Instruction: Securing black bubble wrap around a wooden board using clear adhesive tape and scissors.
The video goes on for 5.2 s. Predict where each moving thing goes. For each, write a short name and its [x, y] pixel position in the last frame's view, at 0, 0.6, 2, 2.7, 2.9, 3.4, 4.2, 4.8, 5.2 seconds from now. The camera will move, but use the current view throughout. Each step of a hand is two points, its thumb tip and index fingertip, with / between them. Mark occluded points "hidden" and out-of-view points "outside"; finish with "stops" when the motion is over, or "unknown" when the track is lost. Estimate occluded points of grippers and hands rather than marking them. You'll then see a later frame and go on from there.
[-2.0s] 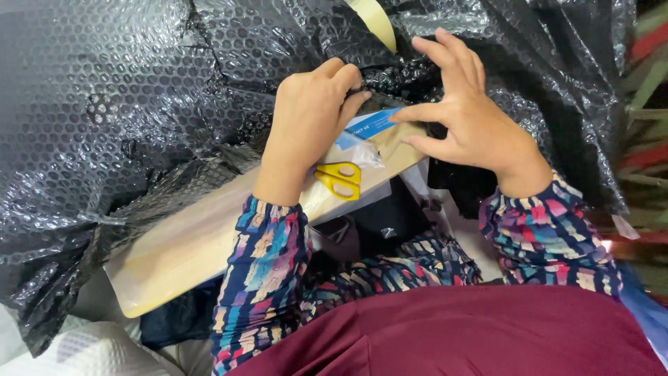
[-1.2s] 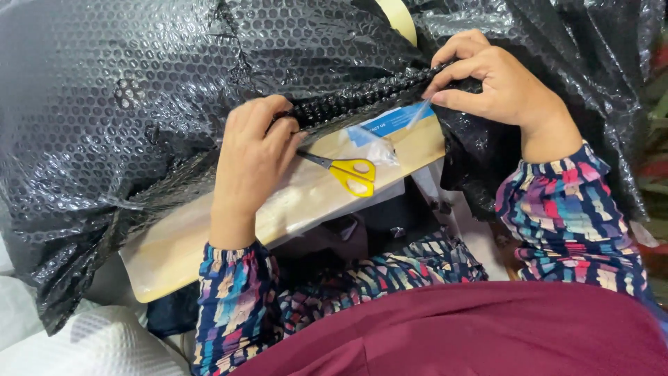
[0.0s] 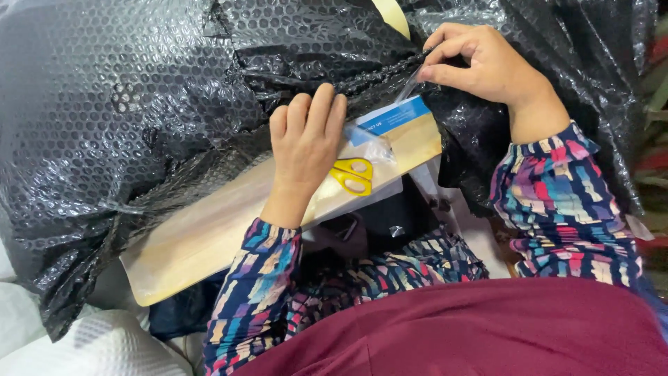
strip of clear tape: [409, 88] [455, 119] [428, 108] [410, 96] [406, 93] [394, 85] [400, 77] [402, 70] [384, 40]
left hand: [334, 108]/[338, 92] [398, 86]/[401, 69] [408, 108]/[410, 97] [394, 72]/[381, 54] [394, 74]/[380, 59] [316, 113]/[304, 101] [358, 141]/[352, 116] [405, 118]/[382, 71] [403, 116]/[383, 70]
right hand: [426, 78]/[422, 74] [471, 117]/[466, 116] [419, 137]/[439, 116] [412, 118]/[403, 91] [413, 105]/[402, 80] [414, 88]/[397, 73] [421, 80]/[400, 71] [419, 70]/[401, 65] [401, 43]/[395, 41]

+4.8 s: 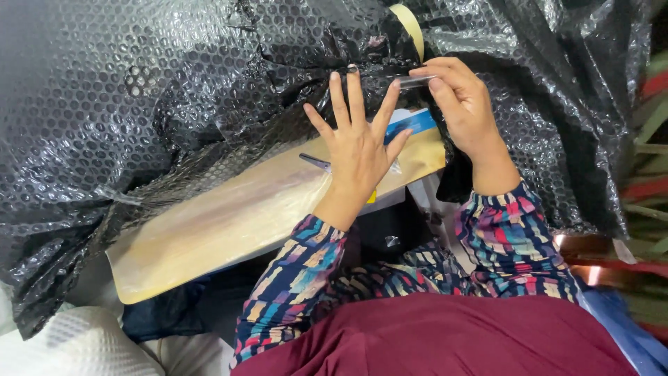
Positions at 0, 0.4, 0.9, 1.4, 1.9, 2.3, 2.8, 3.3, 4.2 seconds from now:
strip of clear tape: [415, 80] [405, 48] [374, 71] [388, 52] [374, 65] [373, 60] [374, 62] [370, 56] [376, 70]
left hand: [410, 128]/[394, 78] [409, 125]/[395, 77] [406, 125]/[388, 80] [408, 124]/[394, 78] [404, 124]/[389, 77] [402, 126]/[378, 81] [399, 126]/[384, 89] [401, 126]/[390, 87] [305, 111]/[283, 67]
right hand: [432, 82]/[414, 75] [421, 53]/[416, 51] [387, 67]/[381, 64] [406, 53]/[399, 54] [388, 65]/[380, 61] [381, 73]/[377, 66] [379, 95]/[377, 71] [379, 83]/[371, 53] [382, 85]/[380, 77]

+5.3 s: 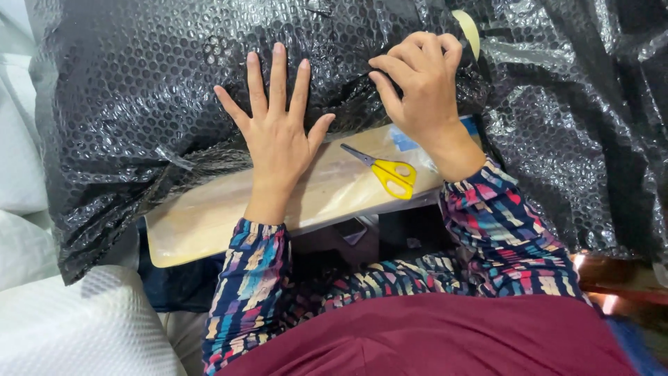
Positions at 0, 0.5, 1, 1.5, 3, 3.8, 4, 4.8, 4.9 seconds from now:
roll of clear tape: [468, 32] [468, 32] [486, 18] outside [263, 202] stops
left hand: [339, 110]/[309, 58] [388, 91]/[371, 34] [449, 59]/[435, 11] [446, 50]/[433, 1] [297, 201]/[270, 165] [304, 204]/[273, 184] [302, 210]/[276, 193] [303, 222]/[295, 208] [304, 226]/[299, 204]
right hand: [374, 70]/[371, 65] [488, 24]/outside [465, 19]/outside outside [288, 185]/[288, 184] [288, 168]/[292, 173] [293, 167]/[295, 167] [289, 164]/[291, 164] [290, 161]/[290, 162]

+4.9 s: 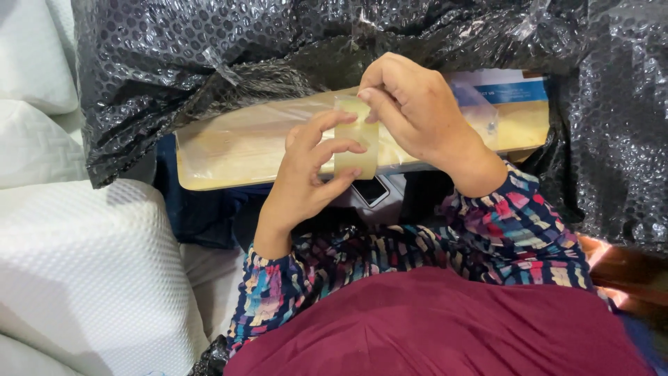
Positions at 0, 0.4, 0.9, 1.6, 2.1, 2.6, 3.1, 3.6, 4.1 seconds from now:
yellow-handled scissors: [461, 131] [461, 131] [461, 131] [461, 131] [441, 125] [444, 124] [440, 113] [436, 133] [458, 134]
left hand: [358, 176]/[359, 150] [357, 156]/[353, 120] [348, 128]/[351, 129] [347, 118]/[359, 112] [352, 122]/[359, 117] [359, 121]/[350, 138] [350, 124]/[364, 102] [362, 123]/[358, 102] [365, 123]/[366, 105]
right hand: [366, 95]/[367, 97] [365, 96]/[366, 99] [367, 93]/[370, 97] [419, 89]/[421, 83] [457, 147]/[462, 134] [460, 138]/[461, 126] [456, 140]/[443, 112] [454, 163]/[440, 132] [482, 167]/[452, 124]

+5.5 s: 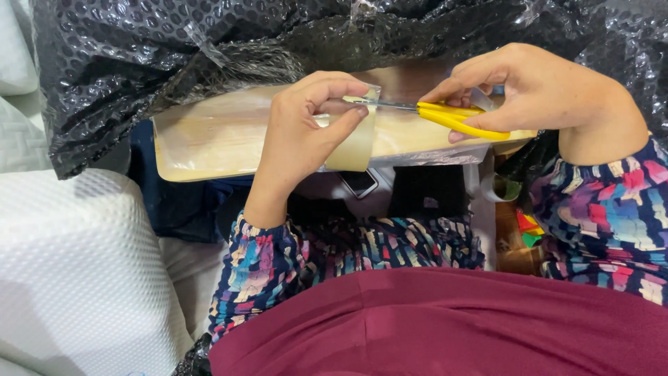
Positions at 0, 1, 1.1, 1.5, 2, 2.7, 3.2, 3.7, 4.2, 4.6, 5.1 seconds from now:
roll of clear tape: [351, 132] [351, 131] [351, 131] [351, 132] [352, 136] [347, 138] [348, 129] [401, 122] [526, 119] [595, 116] outside
yellow-handled scissors: [433, 112] [433, 112] [431, 112] [428, 112] [416, 111] [404, 110] [428, 96] [436, 111] [430, 92] stops
strip of clear tape: hidden hidden hidden hidden hidden [371, 91] [368, 53] [446, 35] [664, 16] outside hidden
left hand: [360, 114]/[366, 95] [361, 115]/[368, 95] [363, 115]/[368, 95] [362, 117]/[368, 97] [365, 119]/[370, 99] [364, 118]/[370, 90] [365, 110]/[367, 56] [428, 101]/[444, 40] [596, 85]/outside outside unknown
right hand: [466, 126]/[431, 107] [465, 127]/[433, 108] [463, 128]/[432, 109] [458, 128]/[427, 108] [449, 124]/[418, 106] [436, 121]/[408, 108] [447, 111]/[441, 90] [441, 113]/[440, 105] [583, 131]/[604, 61] outside outside

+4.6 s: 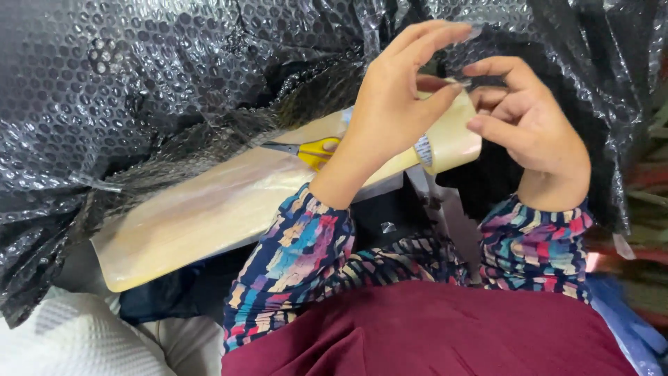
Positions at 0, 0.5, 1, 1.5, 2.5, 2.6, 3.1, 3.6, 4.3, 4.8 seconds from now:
roll of clear tape: [449, 129] [480, 12] [431, 31] [416, 37] [416, 37] [416, 37] hidden hidden hidden hidden
black bubble wrap package: [177, 89] [177, 89] [177, 89] [177, 89] [177, 89] [177, 89] [212, 92] [216, 100] [203, 108] [194, 108]
strip of clear tape: [470, 30] hidden hidden hidden [248, 110] [223, 122] [120, 181] [69, 264] [55, 254] [59, 275]
right hand: [476, 128]/[472, 68] outside [458, 16]/outside outside [262, 97]/[255, 50] [238, 105]/[228, 61] [138, 168]/[120, 161] [86, 246]/[73, 233] [65, 236]/[75, 230] [67, 259]/[106, 240]

